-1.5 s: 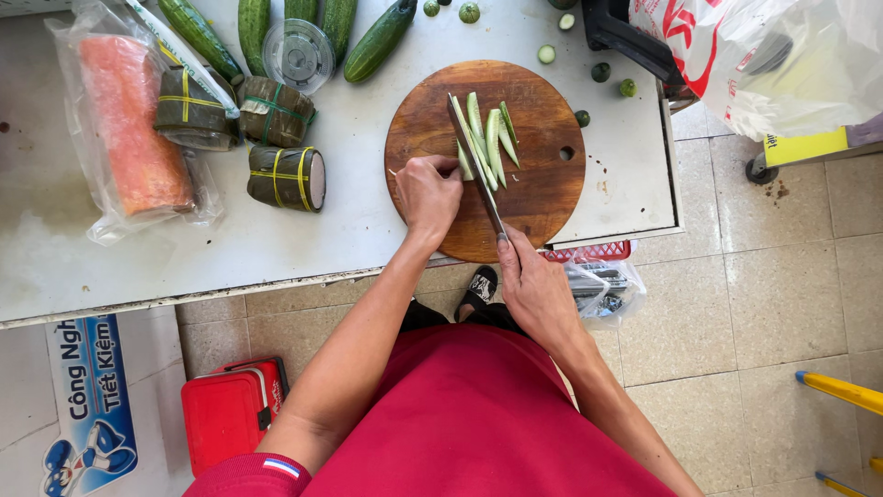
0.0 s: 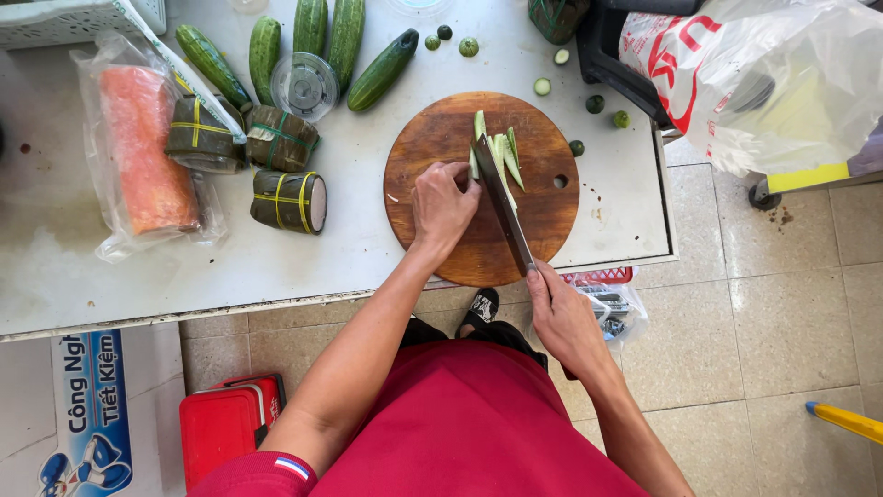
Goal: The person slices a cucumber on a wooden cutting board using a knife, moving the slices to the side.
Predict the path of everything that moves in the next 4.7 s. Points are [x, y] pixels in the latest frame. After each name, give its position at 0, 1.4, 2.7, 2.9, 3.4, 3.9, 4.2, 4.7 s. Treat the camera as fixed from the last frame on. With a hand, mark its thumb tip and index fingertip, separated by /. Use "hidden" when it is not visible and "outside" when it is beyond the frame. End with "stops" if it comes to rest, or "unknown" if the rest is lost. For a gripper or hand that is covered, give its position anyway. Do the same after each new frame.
kitchen knife: [508, 218] [530, 202] [509, 207] [508, 204] [501, 220] [489, 201] [470, 193] [457, 178]
cucumber strips: [499, 157] [528, 158] [506, 157] stops
curved green cucumber: [263, 58] [381, 54] [443, 152] [437, 151] [391, 186] [424, 168] [444, 168] [434, 159]
left hand: [474, 179]/[468, 165] [382, 79]/[372, 48] [445, 123]/[423, 83] [451, 165]/[431, 127] [495, 166]/[488, 134] [423, 177]/[411, 149] [454, 185]/[441, 146] [439, 173]/[421, 146]
right hand: [531, 273]/[531, 261] [525, 257]/[548, 231] [531, 273]/[522, 249] [524, 270]/[531, 237] [506, 278]/[519, 249] [502, 262]/[503, 242] [488, 258]/[489, 238] [480, 249]/[483, 224]

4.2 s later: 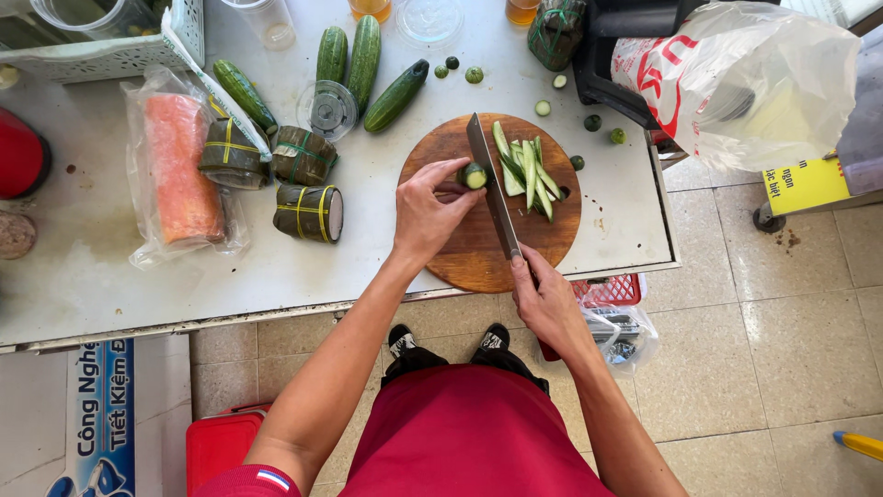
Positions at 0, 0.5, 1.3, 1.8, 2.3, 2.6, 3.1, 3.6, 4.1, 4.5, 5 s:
kitchen knife: [495, 200] [484, 184] [483, 177] [482, 168] [479, 176] [483, 198] [472, 195] [467, 198] [476, 191] [477, 195] [496, 191]
curved green cucumber: [472, 175] [461, 168] [460, 173] [459, 170] [456, 167] [455, 166] [459, 172] [462, 170] [474, 159] stops
green cucumber: [244, 94] [244, 94] [244, 94] [244, 94] [244, 94] [244, 94] [244, 94] [244, 94] [244, 94] [235, 78] [300, 65]
left hand: [480, 192]/[468, 157] [467, 181]/[449, 159] [464, 181]/[449, 165] [465, 176]/[450, 164] [468, 176]/[448, 165] [463, 176]/[448, 167] [461, 181]/[447, 170] [445, 173]/[442, 166] [404, 137]/[404, 128] [270, 103]/[243, 73] [330, 67]/[306, 55]
right hand: [513, 260]/[513, 244] [507, 248]/[509, 227] [507, 248]/[508, 228] [510, 250]/[508, 225] [503, 251]/[502, 228] [509, 275]/[509, 252] [492, 254]/[494, 237] [486, 248]/[487, 240] [497, 246]/[496, 237] [496, 244]/[499, 238] [509, 242]/[513, 233]

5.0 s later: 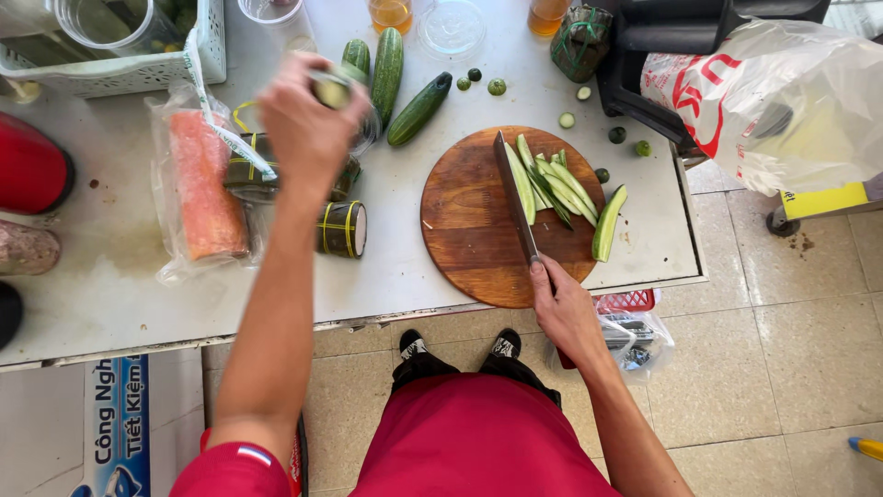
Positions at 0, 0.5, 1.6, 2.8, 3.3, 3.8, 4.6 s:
kitchen knife: [519, 210] [502, 205] [520, 183] [517, 222] [511, 217] [507, 220] [515, 227]
green cucumber: [331, 91] [487, 192] [498, 192] [493, 196] [495, 191] [499, 191] [440, 200]
left hand: [352, 85]/[328, 73] [501, 198]/[474, 178] [496, 193]/[481, 185] [495, 192]/[482, 189] [495, 191]/[481, 189] [496, 191]/[479, 187] [443, 184]/[434, 170]
right hand: [533, 263]/[535, 252] [523, 269]/[524, 254] [543, 263]/[541, 237] [542, 298]/[542, 273] [535, 289]/[535, 269] [530, 284]/[531, 269] [541, 280]/[529, 283]

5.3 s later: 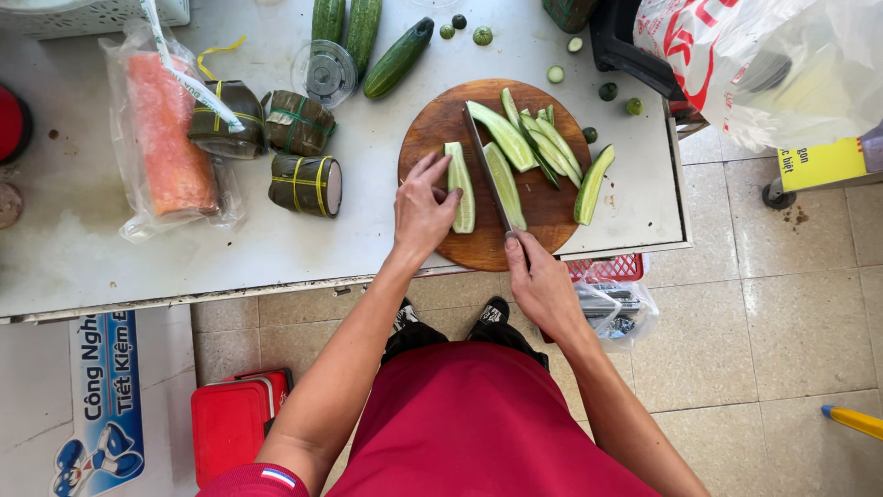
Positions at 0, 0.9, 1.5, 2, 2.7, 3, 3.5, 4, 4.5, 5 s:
kitchen knife: [490, 182] [479, 182] [482, 192] [493, 197] [481, 189] [482, 189] [485, 203] [485, 200] [479, 204] [476, 191]
left hand: [456, 194]/[446, 157] [460, 190]/[462, 158] [459, 190]/[460, 159] [456, 195]/[460, 164] [456, 196]/[458, 163] [454, 198]/[460, 166] stops
right hand: [508, 238]/[513, 226] [500, 242]/[503, 229] [508, 254]/[510, 242] [515, 255]/[517, 243] [506, 247]/[507, 240] [510, 251]/[510, 242] [514, 266]/[515, 255] [511, 259]/[514, 249] [506, 262]/[508, 254] [504, 253]/[505, 243]

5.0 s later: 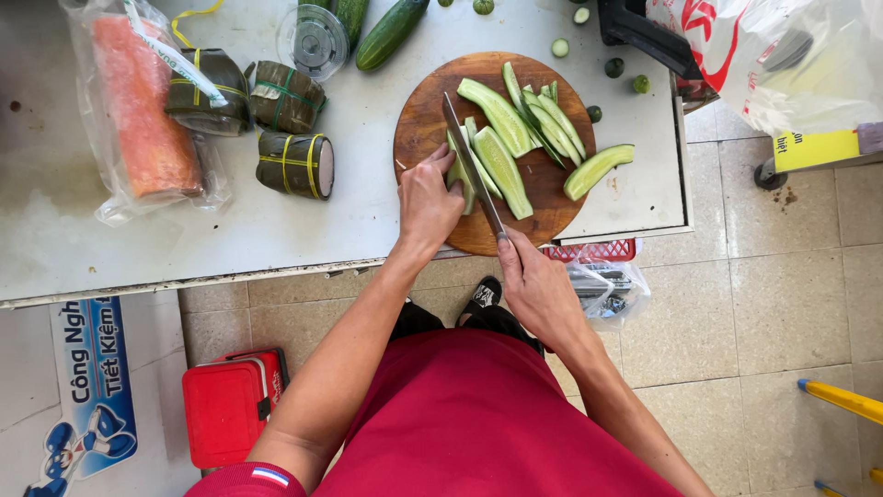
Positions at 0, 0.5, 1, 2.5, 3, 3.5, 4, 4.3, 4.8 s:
kitchen knife: [475, 174] [477, 193] [479, 172] [479, 191] [472, 177] [468, 172] [470, 179] [474, 193] [472, 183]

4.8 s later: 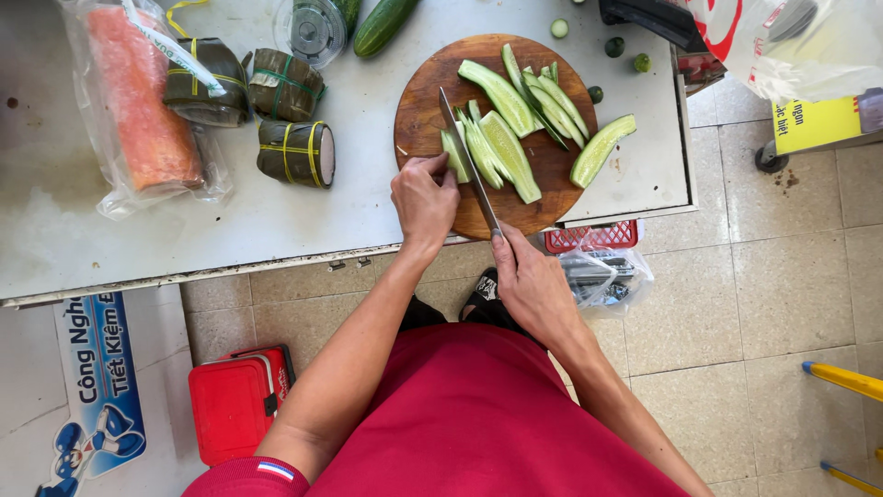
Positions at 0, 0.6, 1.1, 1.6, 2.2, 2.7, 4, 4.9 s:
kitchen knife: [472, 170] [474, 187] [465, 176] [501, 218] [476, 213] [486, 159] stops
green cucumber: [455, 156] [452, 158] [452, 159] [523, 151] stops
cucumber half: [512, 157] [512, 157] [512, 157] [512, 157] [521, 89] [455, 161] [462, 165] [462, 165]
left hand: [450, 171]/[444, 154] [448, 174]/[445, 158] [446, 172]/[443, 157] [491, 153]/[506, 133] [516, 85]/[518, 85] [451, 179]/[434, 158] [454, 164]/[457, 136] [451, 168]/[455, 138]
right hand: [497, 236]/[499, 223] [504, 252]/[503, 238] [498, 239]/[496, 226] [510, 240]/[509, 220] [505, 250]/[500, 245] [509, 222]/[509, 209] [511, 219]/[511, 208] [509, 227]/[509, 212]

